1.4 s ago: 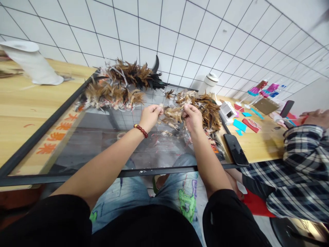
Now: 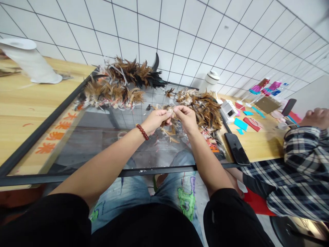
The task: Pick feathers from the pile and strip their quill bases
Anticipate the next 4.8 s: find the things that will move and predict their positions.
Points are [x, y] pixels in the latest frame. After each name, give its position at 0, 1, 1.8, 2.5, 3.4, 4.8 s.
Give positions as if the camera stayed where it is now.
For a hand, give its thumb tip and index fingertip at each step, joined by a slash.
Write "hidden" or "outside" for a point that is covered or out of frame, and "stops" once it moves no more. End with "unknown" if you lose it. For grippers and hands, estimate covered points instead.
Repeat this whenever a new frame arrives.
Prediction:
small bunch of brown feathers: [170, 115] [173, 113] [172, 114] [169, 116] [164, 112] [171, 116]
left hand: [174, 113]/[172, 118] [167, 114]/[167, 114] [169, 115]/[167, 121] [174, 112]/[176, 114] [162, 103]/[163, 106] [175, 126]/[172, 130]
right hand: [174, 109]/[174, 111] [190, 102]/[189, 105] [178, 107]/[178, 107] [171, 111]/[171, 111] [171, 110]/[171, 112] [174, 109]/[176, 111]

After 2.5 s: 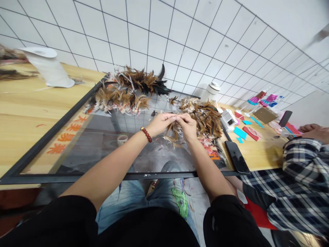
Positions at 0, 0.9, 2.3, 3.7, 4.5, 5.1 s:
left hand: [180, 119]/[180, 121] [168, 110]/[169, 113] [179, 132]/[177, 136] [171, 117]/[170, 121] [170, 122]/[169, 126] [177, 125]/[176, 130]
right hand: [177, 118]/[176, 118] [176, 117]/[175, 119] [179, 116]/[180, 118] [181, 114]/[182, 117] [185, 115]/[182, 118] [177, 118]/[176, 122]

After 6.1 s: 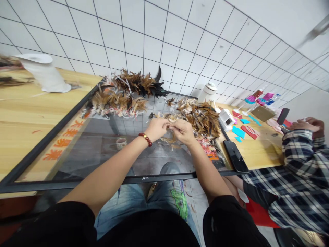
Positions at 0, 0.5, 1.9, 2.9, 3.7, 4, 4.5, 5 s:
left hand: [167, 124]/[168, 129] [174, 122]/[171, 130] [169, 119]/[167, 126] [170, 120]/[169, 125] [171, 123]/[170, 130] [173, 123]/[172, 129] [173, 122]/[171, 123] [167, 118]/[167, 119]
right hand: [171, 127]/[169, 129] [183, 114]/[182, 118] [176, 120]/[173, 121] [175, 118]/[174, 120] [176, 118]/[173, 116] [173, 120]/[173, 123] [172, 122]/[170, 120] [172, 124]/[170, 124]

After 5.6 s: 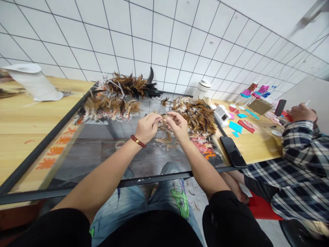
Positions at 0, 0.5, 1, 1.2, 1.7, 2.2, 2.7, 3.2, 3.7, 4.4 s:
left hand: [160, 120]/[163, 120] [161, 118]/[163, 121] [163, 117]/[160, 121] [161, 116]/[158, 118] [162, 119]/[160, 121] [163, 122]/[159, 121] [164, 126]/[161, 124] [167, 128]/[164, 125] [167, 128]/[164, 126] [166, 125]/[163, 123]

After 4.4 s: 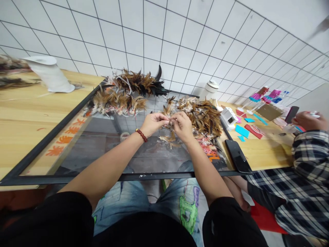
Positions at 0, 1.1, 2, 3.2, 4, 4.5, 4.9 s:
small bunch of brown feathers: [169, 114] [171, 120] [169, 121] [165, 121] [168, 121] [169, 121] [166, 110]
left hand: [171, 123]/[168, 121] [173, 125]/[169, 123] [169, 121]/[168, 120] [167, 120]/[166, 112] [166, 119]/[164, 113] [171, 126]/[172, 118] [161, 114]/[159, 112]

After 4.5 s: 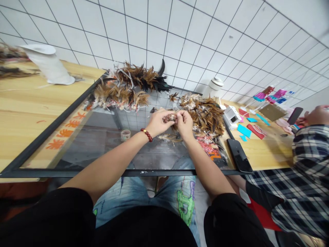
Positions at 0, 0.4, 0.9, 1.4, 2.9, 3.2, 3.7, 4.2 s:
small bunch of brown feathers: [171, 118] [169, 106] [175, 115] hidden hidden hidden hidden hidden
pale wispy feather: [166, 137] [166, 137] [166, 137] [166, 137] [166, 137] [166, 137] [162, 136] [166, 119]
left hand: [173, 123]/[175, 115] [164, 110]/[161, 108] [171, 117]/[168, 119] unknown

